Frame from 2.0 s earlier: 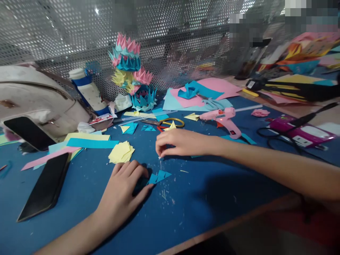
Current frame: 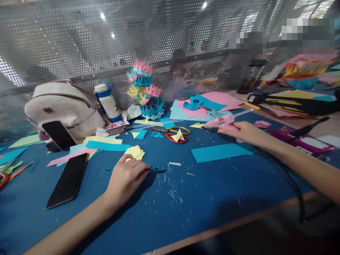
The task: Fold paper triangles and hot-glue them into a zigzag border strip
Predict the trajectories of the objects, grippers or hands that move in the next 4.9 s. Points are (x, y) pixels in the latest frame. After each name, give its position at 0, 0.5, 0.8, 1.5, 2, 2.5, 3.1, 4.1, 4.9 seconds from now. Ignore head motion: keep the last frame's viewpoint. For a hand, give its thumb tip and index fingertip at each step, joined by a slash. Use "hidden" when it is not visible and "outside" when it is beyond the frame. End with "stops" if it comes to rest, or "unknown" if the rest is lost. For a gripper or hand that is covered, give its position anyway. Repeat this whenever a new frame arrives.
pink hot glue gun: (223, 123) (206, 115) (201, 127) (188, 156) (188, 155) (190, 156) (191, 157) (190, 150) (192, 151)
right hand: (219, 130)/(231, 136) (200, 126)/(201, 127) unknown

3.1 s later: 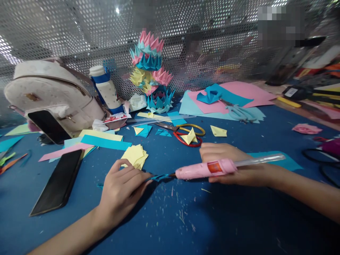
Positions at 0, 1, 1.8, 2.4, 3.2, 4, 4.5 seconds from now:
right hand: (207, 182)/(216, 172) (204, 173)/(212, 168) stops

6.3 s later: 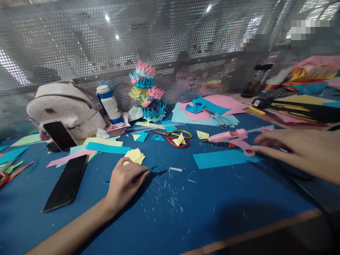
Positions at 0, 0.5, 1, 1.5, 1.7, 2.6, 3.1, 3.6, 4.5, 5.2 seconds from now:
blue zigzag paper strip: (139, 173) (134, 175) (134, 174) (136, 173) (136, 174) (134, 177) (134, 177) (139, 187) (139, 184) (136, 185)
short white stick: (176, 169) (176, 169) (176, 169) (176, 169) (176, 169) hidden hidden hidden (170, 169) (165, 186)
small folded blue paper triangle: (158, 138) (158, 138) (161, 149) (161, 164) (160, 166) (158, 172) (158, 173) (170, 188) (167, 184) hidden
left hand: (148, 171)/(149, 172) (146, 171)/(147, 171) (146, 171)/(147, 171) (147, 171)/(147, 170) (147, 172)/(148, 173) (149, 173)/(148, 179) (149, 173)/(149, 178) (153, 182)/(153, 184) (158, 193)/(160, 191) (157, 193)/(159, 192)

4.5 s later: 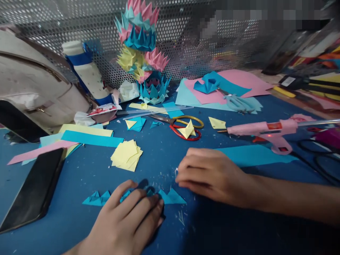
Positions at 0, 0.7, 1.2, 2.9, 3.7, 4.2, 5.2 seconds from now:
short white stick: (177, 172) (170, 197) (170, 201) (172, 200) (171, 200) (171, 203) (172, 205)
left hand: (161, 212)/(164, 205) (160, 211)/(162, 206) (163, 219)/(168, 206) (157, 218)/(168, 205) (164, 220)/(168, 202) (164, 222)/(166, 206) (161, 219)/(168, 207)
right hand: (181, 185)/(179, 183) (173, 196)/(174, 196) (171, 198)/(179, 203) (174, 191)/(180, 200) (173, 195)/(180, 200) (175, 197)/(178, 201) (176, 200)/(179, 204)

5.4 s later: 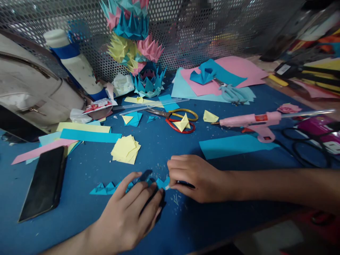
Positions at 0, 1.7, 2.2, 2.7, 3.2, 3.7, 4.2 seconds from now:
blue zigzag paper strip: (132, 186) (134, 192) (146, 188) (144, 183) (139, 168) hidden hidden
short white stick: (167, 187) (169, 164) (183, 164) stops
right hand: (170, 184)/(175, 188) (173, 164)/(172, 165) (219, 175)/(211, 176) (283, 160)/(269, 163) (186, 217)/(182, 213) (28, 206)/(35, 185) (26, 191)/(32, 163)

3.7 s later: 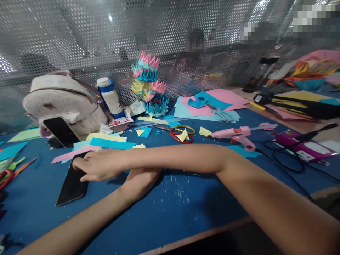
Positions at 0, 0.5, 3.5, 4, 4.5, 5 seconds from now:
blue zigzag paper strip: hidden hidden (147, 166) (146, 167) (146, 165) (147, 157)
left hand: (161, 169)/(165, 160) (159, 169)/(164, 158) (160, 166)/(161, 166) (158, 167)/(161, 166) (155, 163)/(157, 163) (155, 155)/(156, 155)
right hand: (76, 184)/(78, 172) (68, 178)/(72, 159) (262, 160)/(269, 164) (236, 143)/(236, 139) (231, 136)/(233, 139) unknown

